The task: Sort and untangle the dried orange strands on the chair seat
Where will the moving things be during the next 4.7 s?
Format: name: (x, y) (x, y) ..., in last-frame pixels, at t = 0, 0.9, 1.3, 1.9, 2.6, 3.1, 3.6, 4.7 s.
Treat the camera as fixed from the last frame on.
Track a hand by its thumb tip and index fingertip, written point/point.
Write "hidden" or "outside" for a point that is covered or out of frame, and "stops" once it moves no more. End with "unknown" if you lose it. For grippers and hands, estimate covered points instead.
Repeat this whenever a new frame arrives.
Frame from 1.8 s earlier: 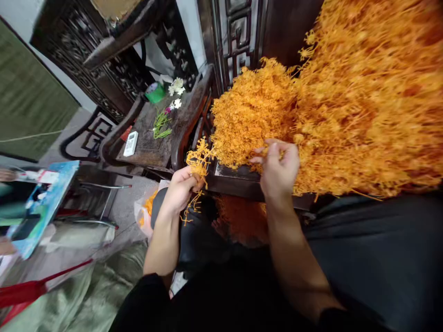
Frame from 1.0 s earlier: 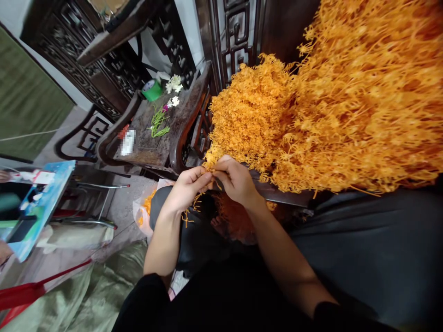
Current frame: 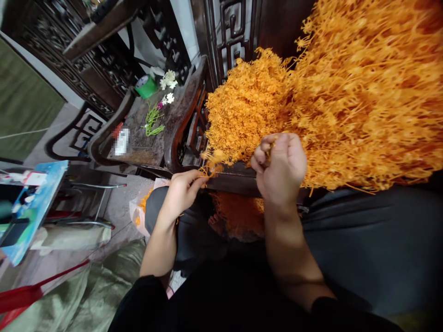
orange branched sprig: (211, 164) (207, 157) (200, 167) (204, 165) (200, 173) (208, 177) (211, 203) (230, 204)
left hand: (209, 178)/(207, 187) (205, 175)/(195, 184) (186, 178)/(178, 186) (199, 179)/(188, 176) (188, 184)/(179, 181) (197, 188)/(190, 184) (199, 199)/(191, 191) (224, 214)/(213, 213)
right hand: (272, 136)/(258, 145) (210, 167)/(213, 170) (227, 154)/(222, 158) (213, 163)/(210, 148) (225, 153)/(216, 144) (208, 181)/(201, 163) (234, 139)/(229, 150) (237, 103)/(230, 97)

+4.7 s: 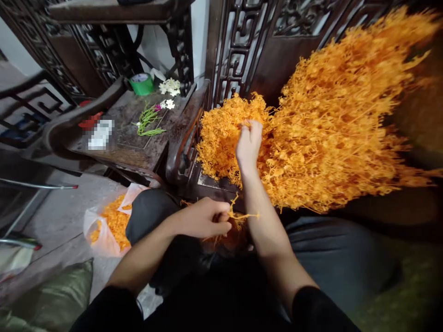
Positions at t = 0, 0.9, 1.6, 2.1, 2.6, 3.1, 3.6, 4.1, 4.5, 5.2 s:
orange branched sprig: hidden hidden outside outside outside (300, 89) (224, 125) (213, 169) (210, 170) (218, 172)
left hand: (228, 228)/(218, 226) (252, 225)/(243, 225) (338, 153)/(320, 125) (337, 155)/(366, 129) (329, 153)/(365, 128) (302, 132)/(299, 148) (245, 136)/(231, 136) (215, 167)/(206, 163) (216, 170)/(210, 165) (229, 185)/(223, 186)
right hand: (242, 128)/(233, 121) (317, 145)/(324, 131) outside outside unknown

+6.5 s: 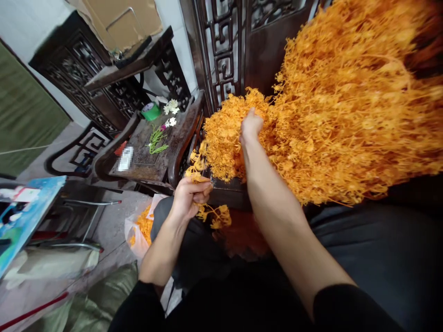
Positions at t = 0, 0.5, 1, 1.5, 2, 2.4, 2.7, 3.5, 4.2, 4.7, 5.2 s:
orange branched sprig: (202, 180) (212, 163) (202, 161) (199, 160) (206, 167) (209, 158) (210, 161) (203, 153) (203, 156) (197, 157) (195, 162)
left hand: (210, 182)/(206, 181) (223, 171)/(219, 178) (209, 164)/(207, 184) (205, 161)/(203, 179) (215, 170)/(210, 188) (218, 170)/(206, 188) (213, 167)/(209, 184) (203, 158)/(201, 174) (204, 163)/(199, 178) (205, 157)/(200, 174) (200, 167)/(192, 186)

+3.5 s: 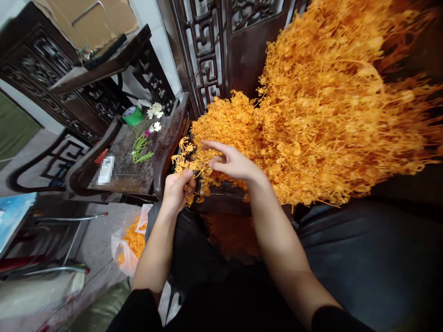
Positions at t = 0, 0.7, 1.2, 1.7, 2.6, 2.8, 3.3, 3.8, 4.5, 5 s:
orange branched sprig: (192, 164) (192, 166) (186, 168) (184, 175) (191, 176) (192, 176) (182, 175) (173, 167) (177, 167) (172, 167)
left hand: (193, 170)/(192, 187) (194, 173)/(191, 190) (194, 169)/(191, 187) (189, 181)/(183, 201) (183, 178)/(180, 201) (183, 176)/(180, 198) (177, 176)/(177, 200) (183, 174)/(182, 196) stops
right hand: (212, 164)/(199, 145) (218, 142)/(212, 141) (221, 134)/(218, 129) (234, 127)/(232, 133) (218, 148)/(212, 155) (216, 159)/(194, 161) (201, 179)/(195, 179) (221, 149)/(219, 152) (218, 155)/(217, 156) (226, 139)/(227, 150)

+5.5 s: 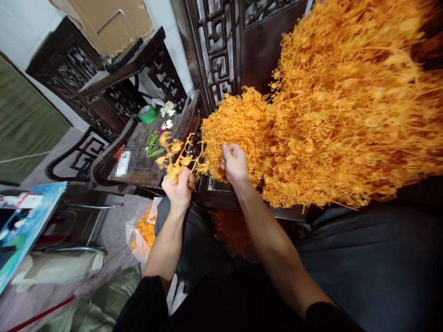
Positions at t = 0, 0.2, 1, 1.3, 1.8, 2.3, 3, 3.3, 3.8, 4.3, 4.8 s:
orange branched sprig: (180, 159) (182, 158) (190, 159) (193, 163) (189, 164) (189, 157) (193, 165) (210, 170) (214, 168) (221, 145) (219, 164)
left hand: (186, 165)/(188, 183) (186, 163)/(189, 182) (194, 170)/(192, 186) (200, 174)/(195, 191) (196, 170)/(190, 188) (199, 165)/(200, 178) (200, 172)/(205, 175) (217, 179)/(214, 186) (223, 175)/(212, 186) (225, 150)/(216, 150) (223, 164)/(222, 172)
right hand: (220, 142)/(221, 152) (207, 163)/(201, 157) (214, 158)/(204, 153) (205, 161)/(205, 169) (233, 134)/(231, 136) (253, 130)/(247, 121) (245, 190)/(241, 196) (236, 184)/(235, 191) (225, 190)/(216, 189) (235, 247)/(231, 228) (241, 164)/(255, 140)

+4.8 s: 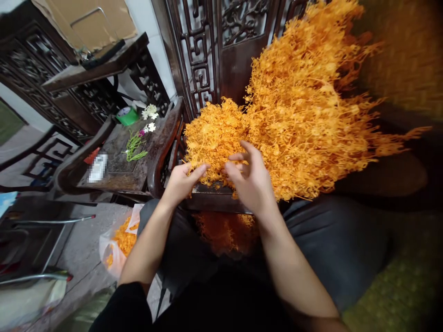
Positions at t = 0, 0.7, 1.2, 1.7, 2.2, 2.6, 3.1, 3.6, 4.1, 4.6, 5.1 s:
orange branched sprig: (204, 166) (192, 175) (194, 186) (193, 185) (184, 183) (185, 189) (188, 187) (183, 179) (182, 179) (171, 169) (171, 166)
left hand: (208, 166)/(207, 174) (195, 185)/(194, 199) (202, 197)/(195, 212) (200, 190)/(199, 206) (187, 176)/(196, 186) (185, 176)/(195, 177) (191, 178)/(198, 169) (183, 172)/(184, 161) (181, 165)/(185, 158) (184, 163)/(188, 155) (177, 159)/(181, 152)
right hand: (224, 165)/(235, 145) (189, 159)/(195, 164) (189, 174)/(195, 178) (189, 189)/(186, 187) (190, 171)/(186, 164) (210, 148)/(212, 147) (190, 171)/(193, 173) (206, 135)/(206, 134) (187, 171)/(188, 174) (186, 176)/(183, 178) (202, 164)/(197, 164)

